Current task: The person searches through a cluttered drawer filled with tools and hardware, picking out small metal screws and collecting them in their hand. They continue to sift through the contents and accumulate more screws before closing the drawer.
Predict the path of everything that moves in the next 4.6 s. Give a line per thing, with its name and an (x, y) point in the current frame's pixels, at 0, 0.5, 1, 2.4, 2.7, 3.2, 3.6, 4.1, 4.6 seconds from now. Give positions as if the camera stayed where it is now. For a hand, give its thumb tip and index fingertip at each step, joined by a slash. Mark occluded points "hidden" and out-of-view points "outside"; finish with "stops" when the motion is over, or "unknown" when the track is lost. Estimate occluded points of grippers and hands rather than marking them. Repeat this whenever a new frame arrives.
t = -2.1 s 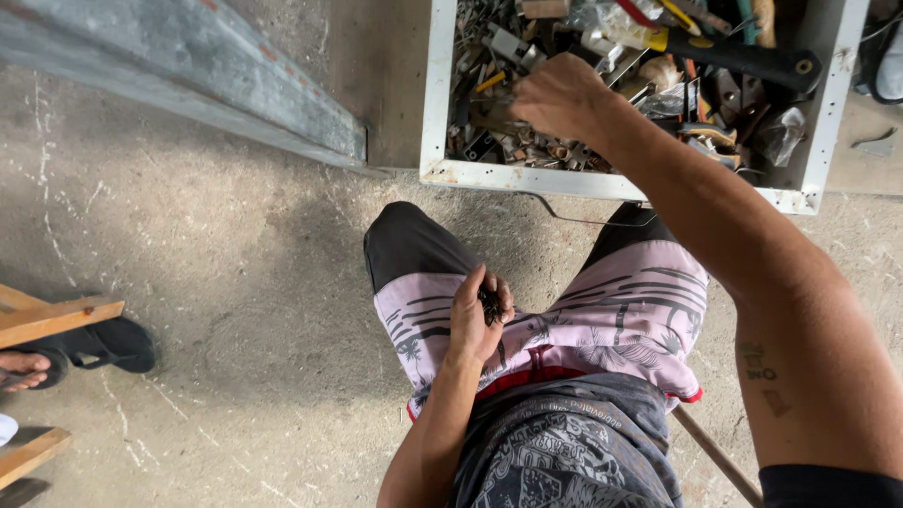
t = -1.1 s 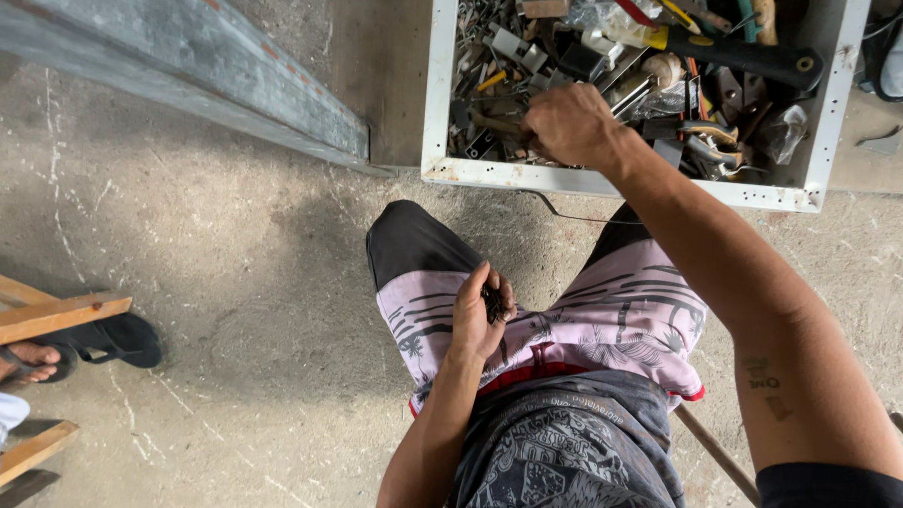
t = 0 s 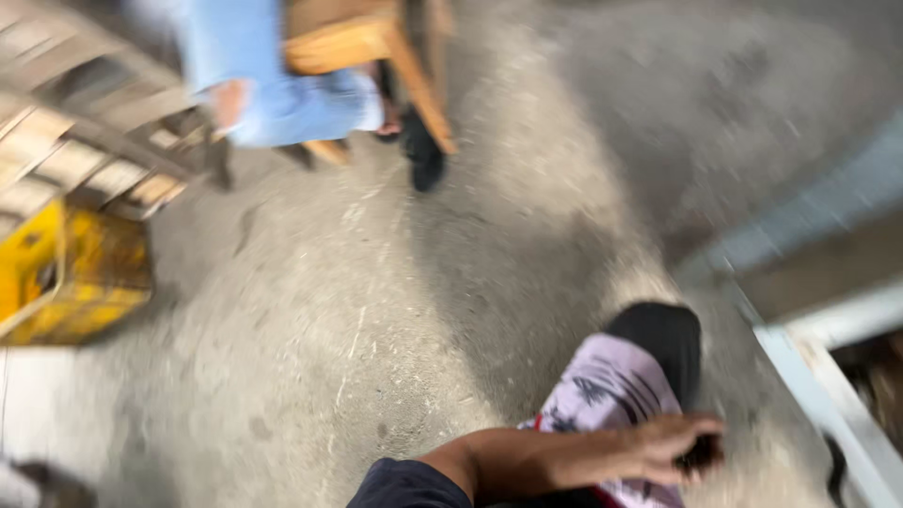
handful of small dark metal screws: (698, 453) (673, 374) (711, 437) (690, 394) (691, 398) (708, 400) (707, 411) (706, 424) (690, 413)
left hand: (718, 417)/(726, 430) (689, 346)/(688, 361) (726, 386)/(725, 398) (698, 358)/(701, 379) (700, 363)/(702, 383) (721, 366)/(724, 386) (773, 400)/(783, 427) (719, 385)/(714, 409) (701, 374)/(698, 397)

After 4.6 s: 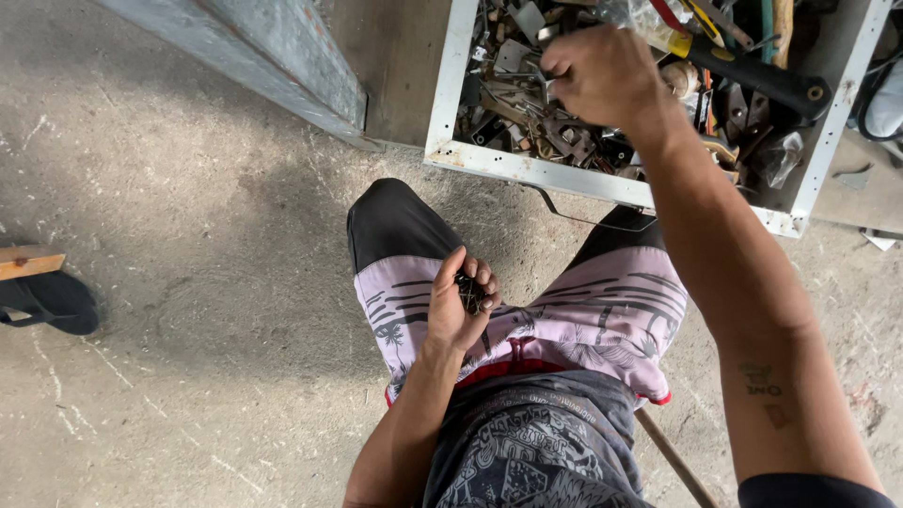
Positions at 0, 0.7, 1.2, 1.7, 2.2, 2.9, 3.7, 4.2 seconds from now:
handful of small dark metal screws: (470, 292) (472, 291) (473, 290) (474, 292) (475, 290) (500, 262) (476, 285) (478, 283)
left hand: (457, 251)/(467, 275) (458, 254)/(469, 276) (459, 253)/(469, 275) (459, 252)/(469, 273) (460, 251)/(470, 273) (481, 227)/(504, 234) (465, 248)/(479, 262) (464, 248)/(479, 261)
right hand: (556, 74)/(548, 66) (555, 77)/(562, 89) (563, 81)/(547, 82) (543, 89)/(535, 74) (542, 81)/(520, 74) (559, 231)/(554, 221) outside/(568, 2) (559, 80)/(547, 69)

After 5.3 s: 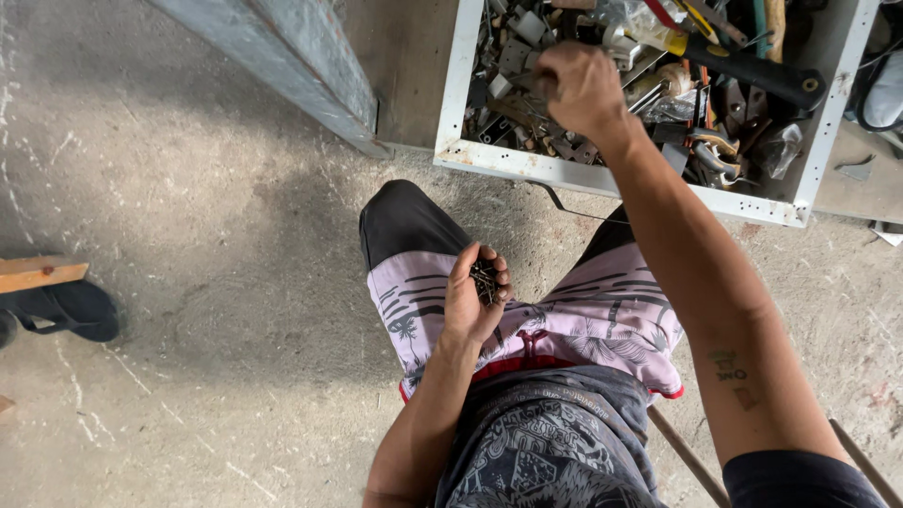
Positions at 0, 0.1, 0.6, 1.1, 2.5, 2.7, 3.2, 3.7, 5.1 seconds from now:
hammer with black and yellow handle: (724, 58) (724, 58) (724, 58) (724, 58) (724, 58) (724, 58) (724, 58) (724, 58) (751, 57)
right hand: (557, 73)/(547, 71) (544, 84)/(540, 74) (554, 68)/(555, 65) (575, 51)/(574, 47) (602, 67)/(602, 75) (614, 41)/(607, 37) (572, 64)/(563, 76) (581, 58)/(580, 82) (646, 137)/(648, 129)

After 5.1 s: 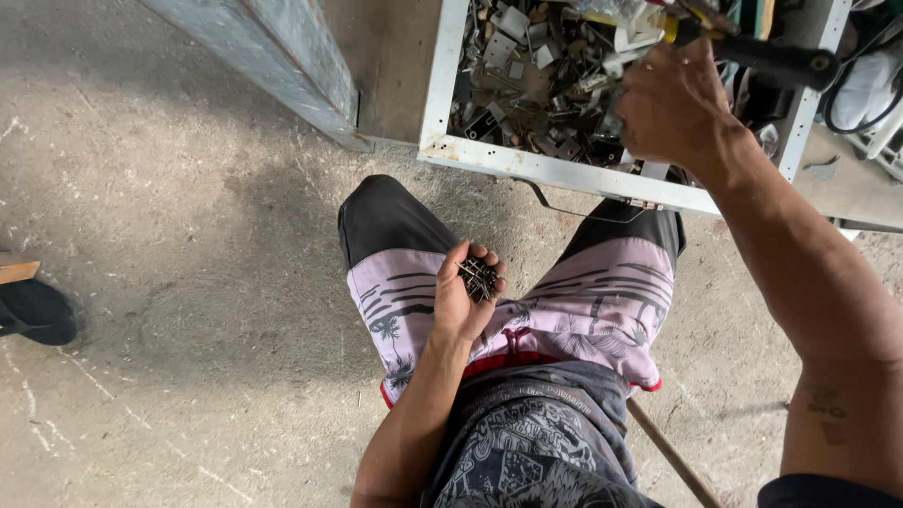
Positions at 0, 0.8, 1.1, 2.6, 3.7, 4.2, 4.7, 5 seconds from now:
hammer with black and yellow handle: (727, 44) (695, 71) stops
right hand: (624, 126)/(626, 118) (547, 65)/(550, 55) (574, 46)/(569, 50) (578, 44)/(569, 57) (546, 79)/(539, 66) (552, 91)/(540, 71) (563, 93)/(547, 87) (556, 87)/(550, 80)

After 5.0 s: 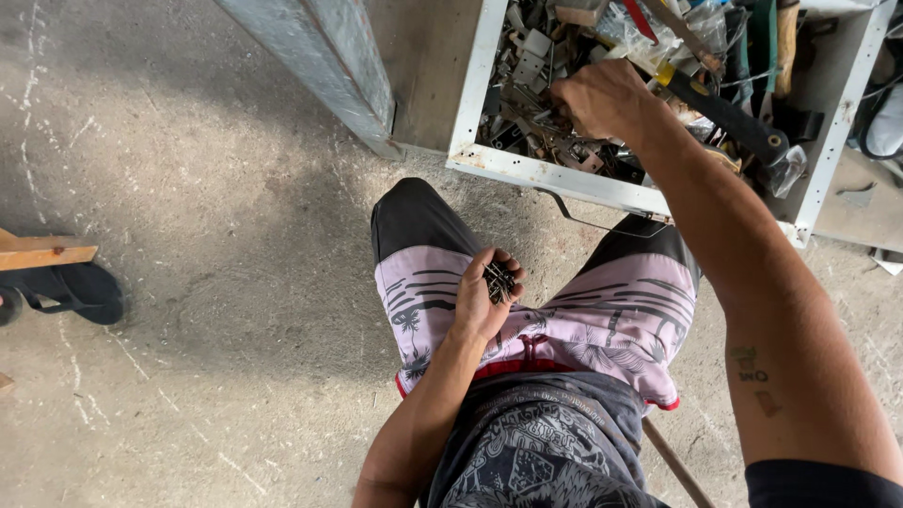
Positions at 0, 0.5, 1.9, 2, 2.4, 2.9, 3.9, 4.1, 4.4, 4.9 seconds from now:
right hand: (585, 113)/(579, 105) (605, 116)/(608, 132) (561, 89)/(546, 98) (561, 94)/(546, 99) (588, 61)/(592, 45) (611, 94)/(599, 92) (591, 95)/(591, 99) (617, 115)/(604, 108) (608, 109)/(607, 102) (735, 129)/(705, 123)

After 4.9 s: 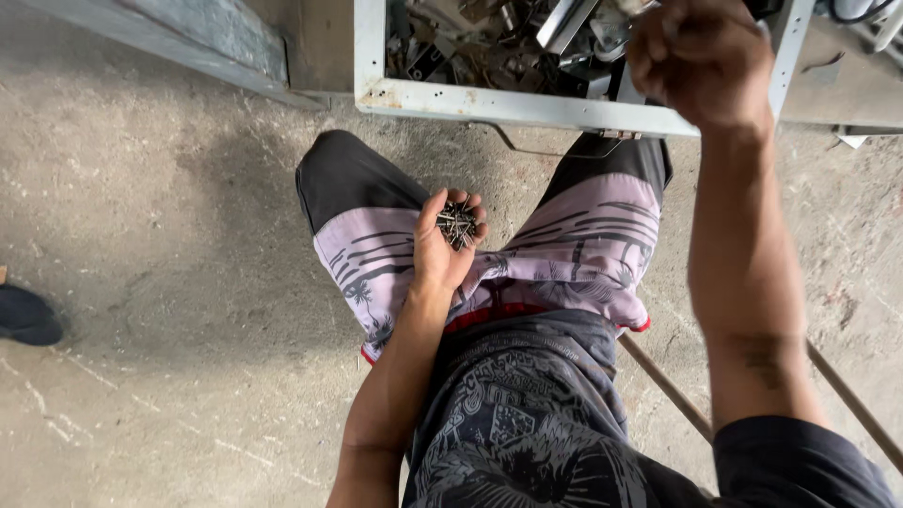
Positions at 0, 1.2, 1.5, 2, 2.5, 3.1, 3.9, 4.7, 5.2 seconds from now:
handful of small dark metal screws: (456, 223) (183, 175) (216, 144) (341, 217) (381, 358) (423, 375) (226, 87) hidden hidden
left hand: (440, 192)/(457, 199) (230, 236)/(247, 233) (235, 206)/(250, 203) (322, 206)/(340, 208) (364, 309)/(382, 315) (390, 309)/(415, 328) (218, 42)/(216, 52) outside outside
right hand: outside (339, 96)/(346, 96) (329, 119)/(336, 118) (436, 224)/(424, 211) (421, 399)/(391, 387) (494, 280)/(470, 255) (520, 293)/(499, 281) (419, 316)/(391, 313) (363, 308)/(306, 312)

